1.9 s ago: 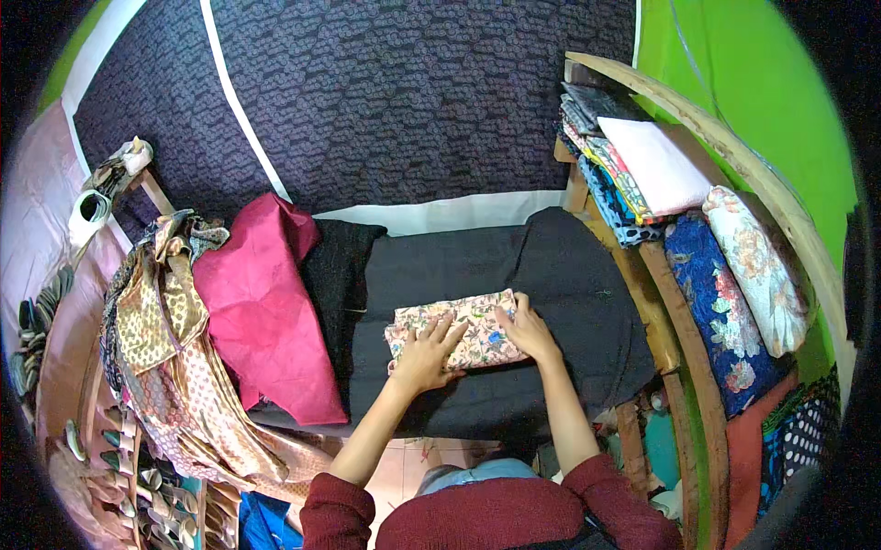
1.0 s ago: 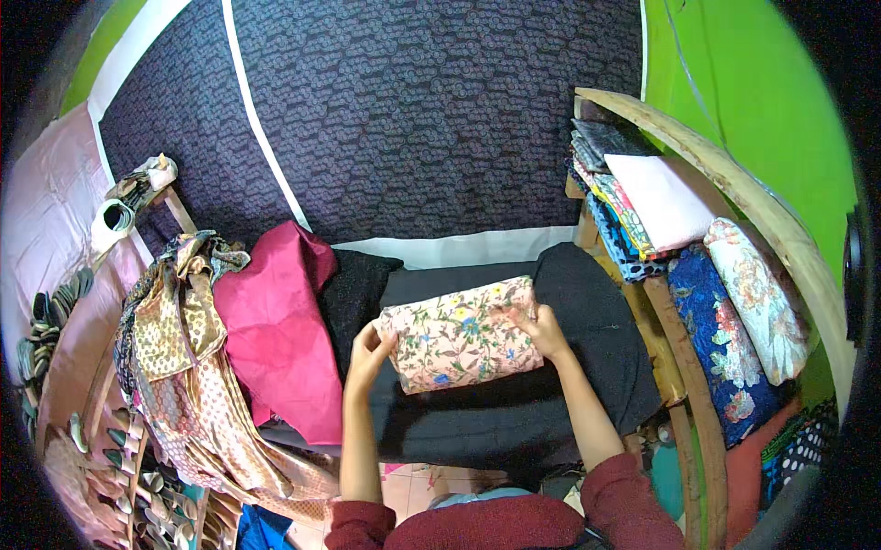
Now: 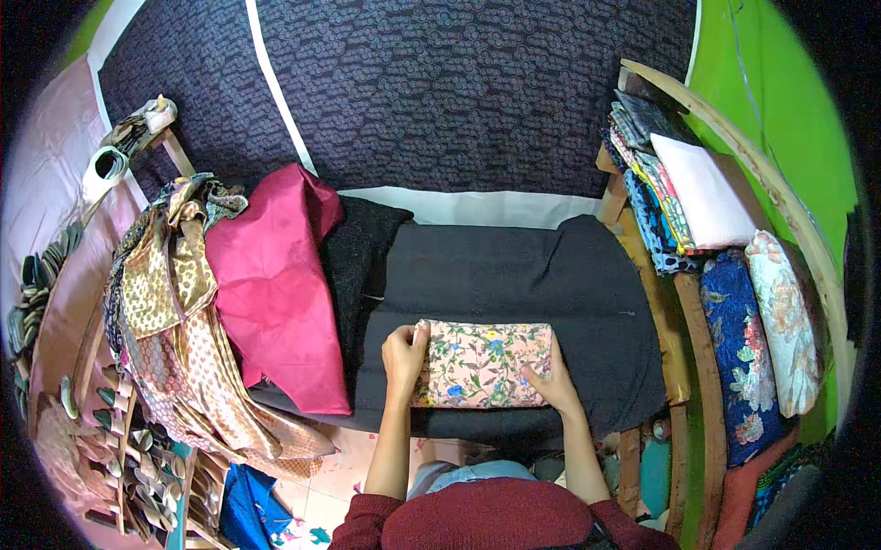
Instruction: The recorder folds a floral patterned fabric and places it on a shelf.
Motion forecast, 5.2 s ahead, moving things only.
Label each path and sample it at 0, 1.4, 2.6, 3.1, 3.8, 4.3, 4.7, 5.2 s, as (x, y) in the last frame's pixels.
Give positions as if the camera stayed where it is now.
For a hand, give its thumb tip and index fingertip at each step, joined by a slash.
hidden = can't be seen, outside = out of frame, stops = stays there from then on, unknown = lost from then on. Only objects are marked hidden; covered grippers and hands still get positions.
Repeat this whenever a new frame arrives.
folded pink floral fabric: (483, 364) (484, 363) (482, 366) (482, 366) (482, 364) (482, 361) (486, 362) (579, 274)
left hand: (427, 324)/(420, 334) (428, 349)/(418, 358) (432, 403)/(461, 380) (482, 375)/(465, 340) (440, 350)/(413, 339) (437, 344)/(433, 343) (438, 356)/(432, 345) (513, 249)/(519, 233)
right hand: (523, 368)/(549, 331) (539, 352)/(548, 335) (534, 412)/(524, 364) (489, 366)/(487, 335) (544, 355)/(560, 348) (537, 349)/(555, 342) (541, 355)/(558, 348) (663, 294)/(684, 275)

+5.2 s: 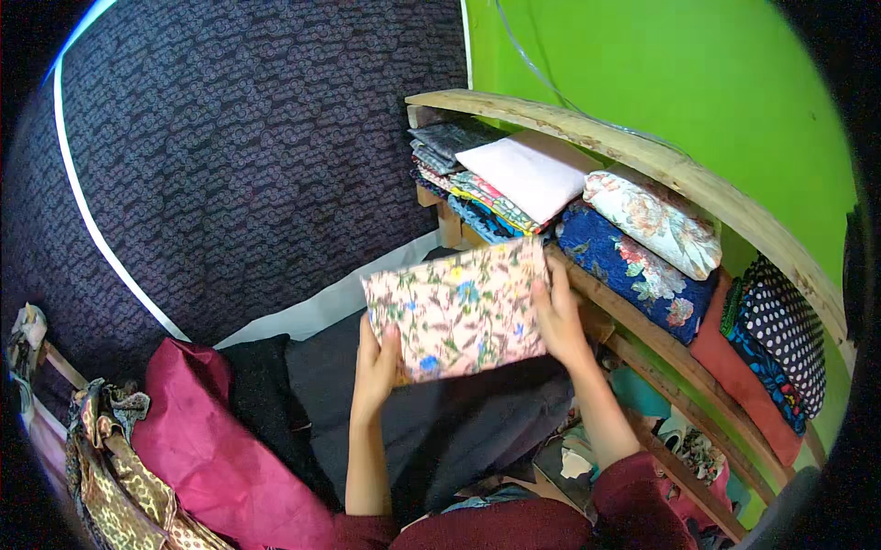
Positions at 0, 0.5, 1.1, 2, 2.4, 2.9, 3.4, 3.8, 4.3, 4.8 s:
folded pink floral fabric: (458, 311) (497, 184) (505, 151) (519, 148) (525, 158) (533, 154) (529, 157) (525, 164) (524, 176) (528, 183)
left hand: (393, 325)/(390, 307) (431, 172)/(438, 184) (458, 131)/(467, 143) (514, 159)/(518, 158) (478, 176)/(468, 140) (484, 159)/(497, 142) (476, 168)/(490, 150) (483, 158)/(485, 146) (534, 189)/(501, 153) (515, 184)/(505, 153)
right hand: (537, 280)/(546, 253) (550, 168)/(553, 157) (549, 167)/(564, 147) (537, 186)/(531, 146) (553, 194)/(533, 161) (522, 178)/(529, 149) (526, 185)/(518, 153) (519, 165)/(522, 161) (513, 144)/(532, 137) (524, 146)/(546, 160)

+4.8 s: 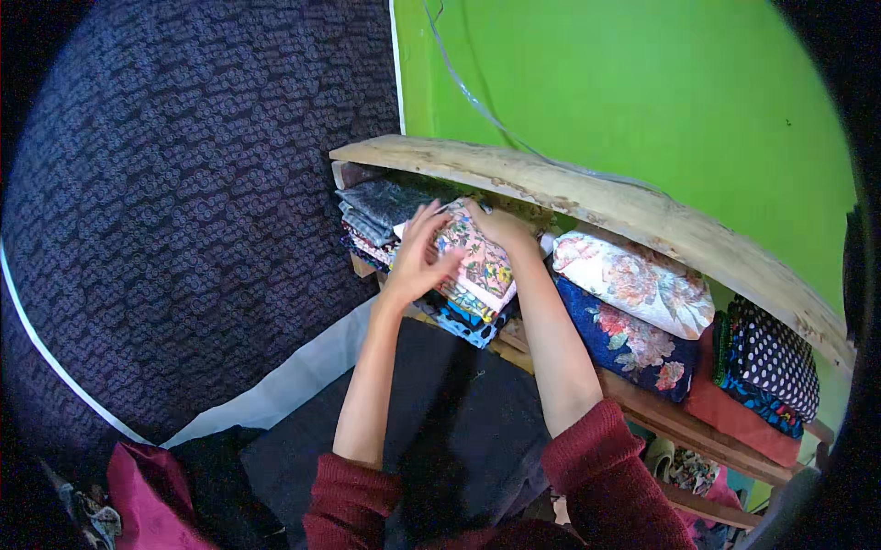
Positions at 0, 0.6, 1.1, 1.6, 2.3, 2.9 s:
left hand: (459, 254)/(443, 216) (411, 228)/(410, 223) (459, 235)/(444, 207) (468, 239)/(468, 215) (461, 237)/(450, 209) (408, 432)/(379, 395)
right hand: (463, 202)/(488, 212) (454, 201)/(475, 184) (459, 211)/(464, 200) (478, 201)/(487, 194) (464, 296)/(486, 258) (415, 428)/(392, 391)

